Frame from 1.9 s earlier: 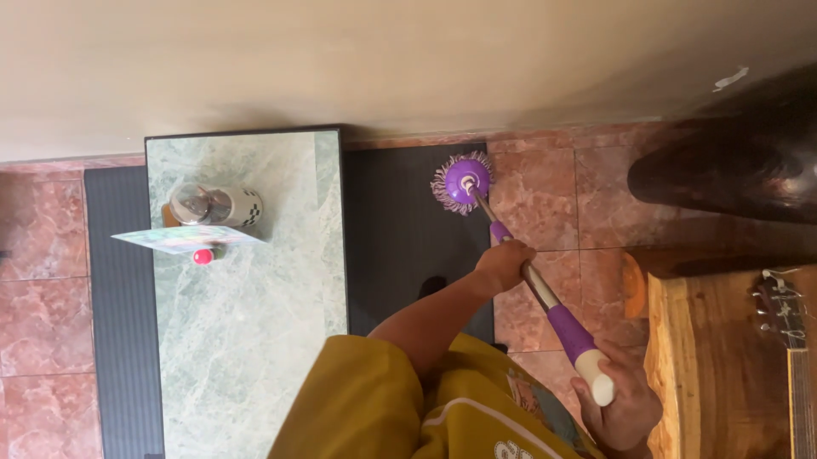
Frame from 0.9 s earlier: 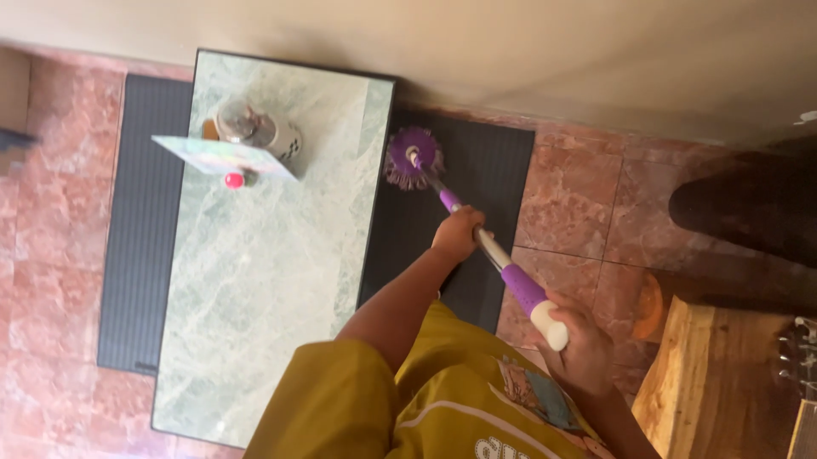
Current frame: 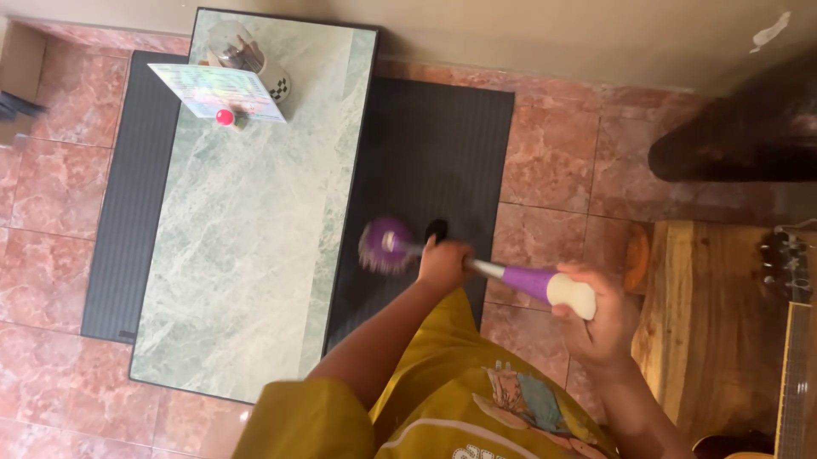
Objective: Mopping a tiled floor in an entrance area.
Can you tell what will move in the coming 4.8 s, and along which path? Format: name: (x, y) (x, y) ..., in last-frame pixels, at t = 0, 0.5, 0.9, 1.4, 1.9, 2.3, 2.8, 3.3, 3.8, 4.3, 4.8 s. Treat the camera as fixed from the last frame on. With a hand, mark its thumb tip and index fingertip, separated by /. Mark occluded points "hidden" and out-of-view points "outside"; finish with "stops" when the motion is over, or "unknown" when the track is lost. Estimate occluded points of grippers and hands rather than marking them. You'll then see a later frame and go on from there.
purple spin mop: (480, 266) (508, 268) (524, 324) (534, 273) outside (564, 413) outside outside outside outside outside
left hand: (470, 266)/(467, 259) (497, 257)/(501, 252) (508, 321)/(513, 315) (513, 267)/(532, 255) (516, 451)/(514, 445) (543, 380)/(544, 378) outside outside outside outside outside
right hand: (549, 299)/(574, 270) (544, 353)/(573, 329) (572, 391)/(613, 365) (526, 367)/(564, 364) outside outside outside outside outside outside outside

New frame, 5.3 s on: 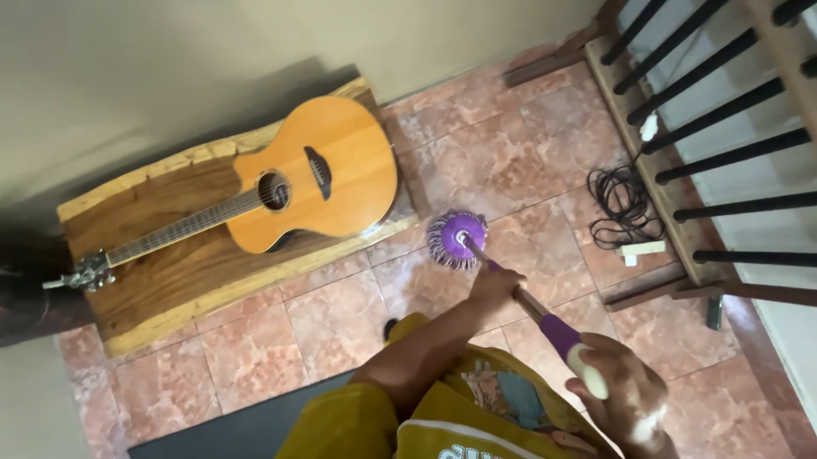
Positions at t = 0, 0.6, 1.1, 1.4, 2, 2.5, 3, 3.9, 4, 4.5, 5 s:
purple spin mop: (526, 300) (517, 169) (579, 82) (549, 78) (725, 67) (676, 105) (753, 115) (626, 240) (654, 251) (652, 282) (652, 324)
left hand: (516, 292)/(520, 289) (504, 182)/(506, 181) (557, 110)/(562, 104) (522, 110)/(525, 102) (687, 101)/(688, 95) (637, 130)/(636, 124) (723, 134)/(724, 126) (599, 246)/(600, 237) (621, 252)/(625, 242) (622, 283)/(627, 268) (607, 315)/(612, 307)
right hand: (562, 378)/(590, 349) (570, 191)/(592, 167) (621, 84)/(657, 55) (630, 62)/(653, 34) outside (802, 95)/outside outside (758, 270)/(776, 244) (783, 305)/(815, 276) (736, 355)/(777, 327) (801, 391)/outside

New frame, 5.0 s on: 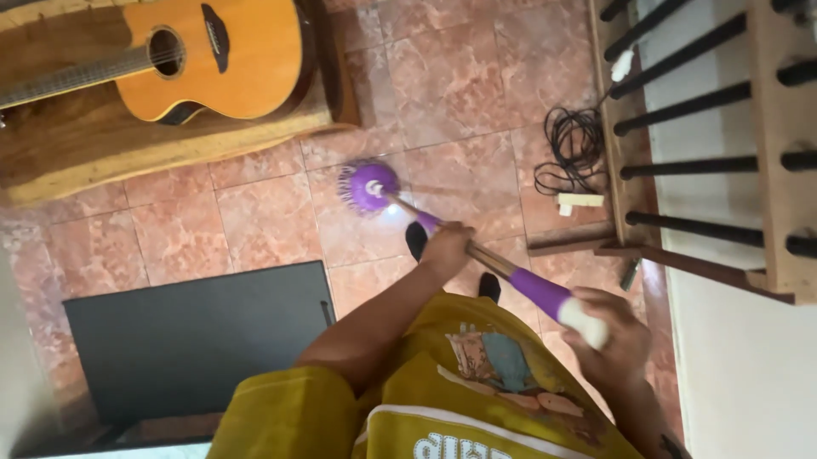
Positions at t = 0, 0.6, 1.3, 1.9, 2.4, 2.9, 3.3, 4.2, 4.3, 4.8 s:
purple spin mop: (483, 255) (605, 345) (639, 355) (412, 337) (368, 371) outside (352, 388) (463, 458) (487, 442) (536, 437)
left hand: (467, 245)/(475, 239) (582, 318)/(588, 306) (625, 331)/(636, 316) (416, 307)/(415, 299) (381, 338)/(377, 330) (362, 431)/(360, 427) (369, 353)/(366, 345) (456, 419)/(454, 416) (473, 400)/(470, 396) (516, 390)/(516, 389)
right hand: (559, 331)/(584, 307) outside/(726, 445) outside/(745, 446) (477, 415)/(487, 387) outside/(417, 428) outside outside/(390, 454) outside outside outside

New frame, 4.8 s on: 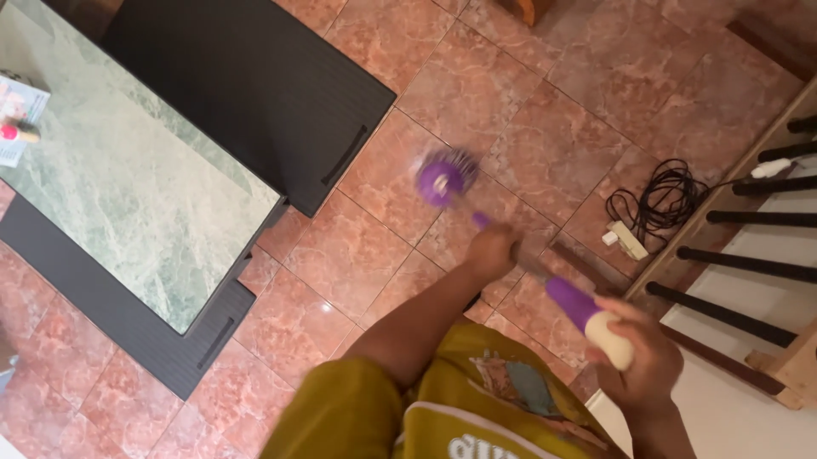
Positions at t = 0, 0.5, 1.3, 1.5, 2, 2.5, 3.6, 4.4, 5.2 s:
purple spin mop: (527, 261) (508, 321) (493, 416) (483, 444) (532, 416) outside outside (304, 416) (213, 434)
left hand: (514, 248)/(515, 246) (496, 319)/(492, 314) (484, 404)/(491, 390) (477, 431)/(479, 415) (530, 381)/(540, 381) outside outside (324, 372)/(328, 365) (239, 400)/(240, 393)
right hand: (581, 342)/(612, 322) (589, 381)/(612, 361) outside outside outside outside outside outside outside

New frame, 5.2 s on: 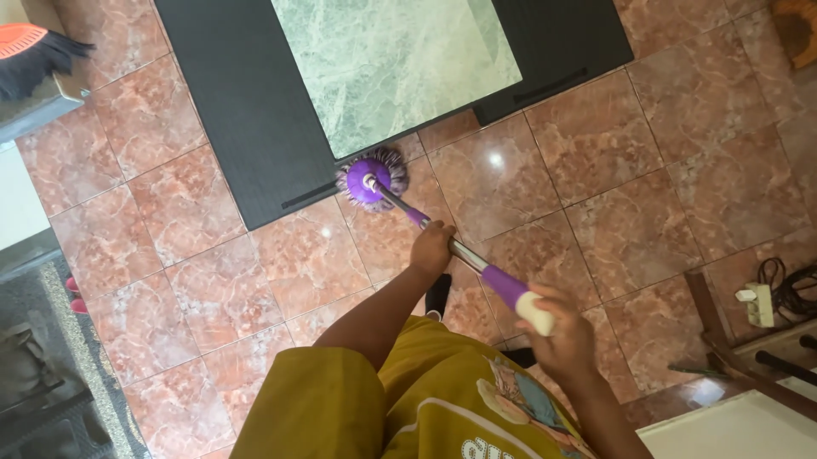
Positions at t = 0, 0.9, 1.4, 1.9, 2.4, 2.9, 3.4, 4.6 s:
purple spin mop: (463, 252) (508, 291) (547, 357) (594, 406) outside outside outside outside
left hand: (450, 240)/(454, 235) (496, 276)/(497, 272) (524, 335)/(522, 329) (571, 365)/(579, 361) (535, 435)/(533, 428) (612, 439)/(623, 438) outside outside
right hand: (520, 321)/(542, 300) (555, 383)/(588, 360) outside/(655, 445) outside outside outside outside outside

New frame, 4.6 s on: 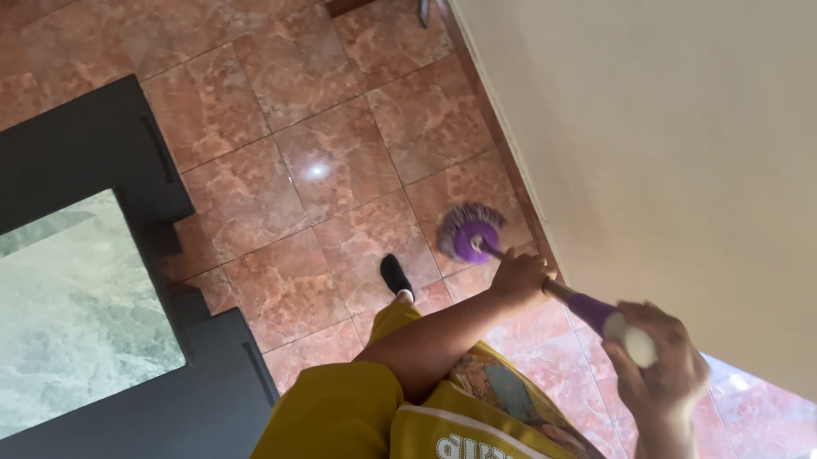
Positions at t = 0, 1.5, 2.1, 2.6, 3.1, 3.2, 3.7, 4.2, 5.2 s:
purple spin mop: (557, 289) (614, 346) (373, 382) outside outside outside outside outside outside
left hand: (555, 280)/(545, 283) (604, 339)/(598, 349) (379, 348)/(373, 339) (312, 430)/(305, 426) outside outside (332, 421)/(325, 410) outside (465, 413)/(454, 403)
right hand: (598, 331)/(636, 313) (720, 400)/(736, 390) (428, 440)/(421, 420) outside outside outside outside outside outside

